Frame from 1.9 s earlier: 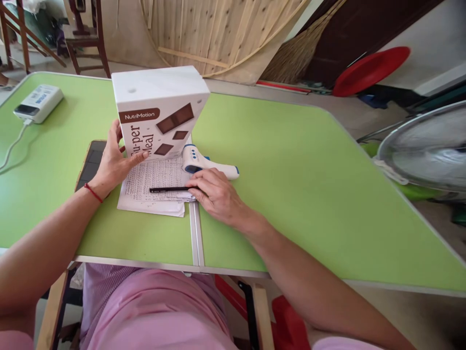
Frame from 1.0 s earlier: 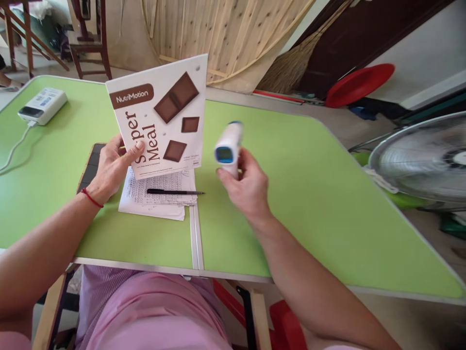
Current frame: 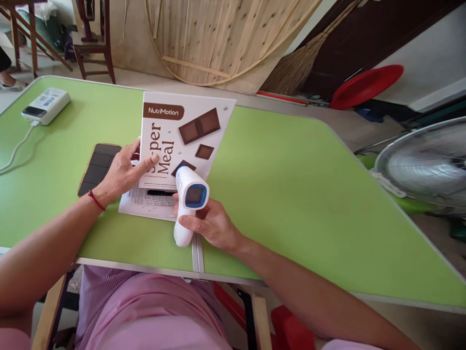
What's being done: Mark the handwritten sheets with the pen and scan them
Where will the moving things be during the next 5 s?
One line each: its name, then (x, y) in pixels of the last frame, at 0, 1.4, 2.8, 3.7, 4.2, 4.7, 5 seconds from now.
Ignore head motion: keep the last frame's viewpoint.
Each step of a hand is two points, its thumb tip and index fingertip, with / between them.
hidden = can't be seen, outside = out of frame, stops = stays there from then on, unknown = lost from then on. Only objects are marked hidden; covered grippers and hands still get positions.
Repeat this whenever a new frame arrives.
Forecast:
white NutriMotion Super Meal box: (181, 140) (182, 140) (183, 139) (167, 114) (164, 119) (160, 124) (160, 124)
white and blue infrared thermometer scanner: (189, 199) (190, 200) (190, 200) (212, 174) (201, 168) stops
black pen: (166, 193) (166, 193) (166, 193) (166, 193) (166, 193) (166, 193) (178, 192)
left hand: (165, 157)/(158, 156) (164, 159)/(159, 155) (166, 171)/(160, 154) (153, 155)/(147, 133) unknown
right hand: (177, 219)/(180, 212) (180, 216)/(181, 213) (179, 218)/(181, 212) (200, 198)/(207, 170) (197, 177)/(201, 161) (197, 184)/(192, 180) (189, 193)/(188, 192)

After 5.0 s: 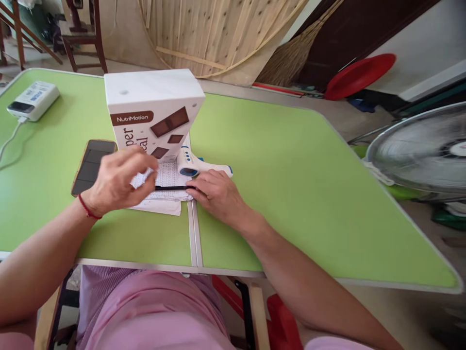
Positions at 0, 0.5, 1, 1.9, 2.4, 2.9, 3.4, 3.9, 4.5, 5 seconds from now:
black pen: (175, 188) (251, 192) (225, 196) (223, 199) (223, 198) (223, 197) stops
left hand: (152, 174)/(154, 174) (158, 200)/(170, 198) stops
right hand: (185, 188)/(185, 188) (199, 186)/(202, 187) (186, 196)/(186, 198) (187, 197)/(185, 200) (188, 196)/(187, 200) (188, 196)/(187, 200) (187, 195)/(189, 199) stops

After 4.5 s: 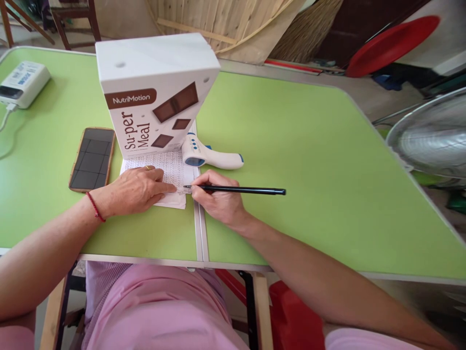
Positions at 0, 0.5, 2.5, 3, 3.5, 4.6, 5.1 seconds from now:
white NutriMotion Super Meal box: (154, 98) (154, 98) (152, 97) (153, 98) (172, 103) (182, 115) (183, 115)
white and blue infrared thermometer scanner: (206, 157) (206, 157) (206, 157) (202, 153) (216, 182) (191, 189) (191, 189)
black pen: (235, 189) (236, 188) (180, 177) stops
left hand: (164, 192)/(174, 190) (162, 192)/(173, 190) (146, 143)/(128, 104) (145, 141)/(122, 105) (155, 138)/(144, 126) (160, 143)/(152, 136) (163, 145)/(153, 137)
right hand: (194, 188)/(195, 191) (194, 186)/(195, 190) (197, 176)/(190, 175) (208, 166)/(203, 148) (196, 209)/(198, 195) (177, 209)/(181, 204) (179, 210)/(181, 203)

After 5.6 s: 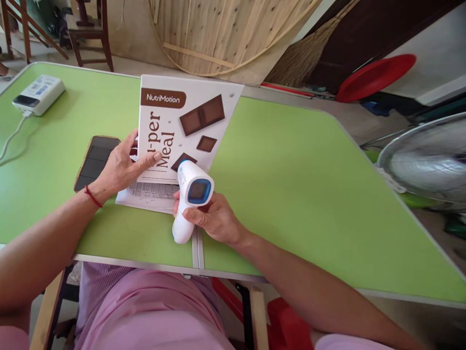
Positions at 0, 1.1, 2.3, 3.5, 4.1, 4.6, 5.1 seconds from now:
white NutriMotion Super Meal box: (185, 129) (184, 128) (163, 113) stops
white and blue infrared thermometer scanner: (191, 195) (194, 194) (203, 167) (207, 168) stops
black pen: (181, 184) (181, 184) (181, 184) (229, 201) stops
right hand: (179, 214)/(181, 209) (184, 212)/(185, 204) (206, 173)/(202, 167) (189, 195)/(194, 195) stops

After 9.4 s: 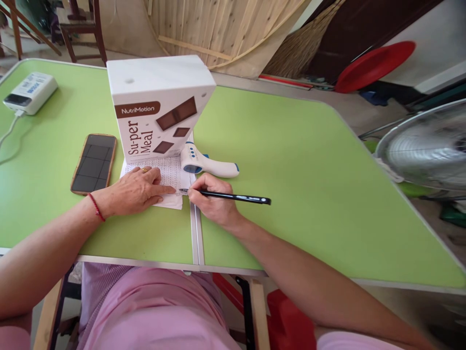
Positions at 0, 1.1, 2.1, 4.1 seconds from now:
white and blue infrared thermometer scanner: (204, 164) (204, 164) (212, 156) (225, 163)
black pen: (226, 195) (177, 198) (176, 190) (174, 214)
stack of handwritten paper sheets: (163, 176) (163, 176) (163, 176) (148, 199)
left hand: (160, 195)/(173, 191) (155, 191)/(162, 177) (141, 184)/(157, 186) unknown
right hand: (190, 191)/(194, 195) (193, 194)/(188, 195) (219, 167)/(214, 153) (186, 209)/(181, 215)

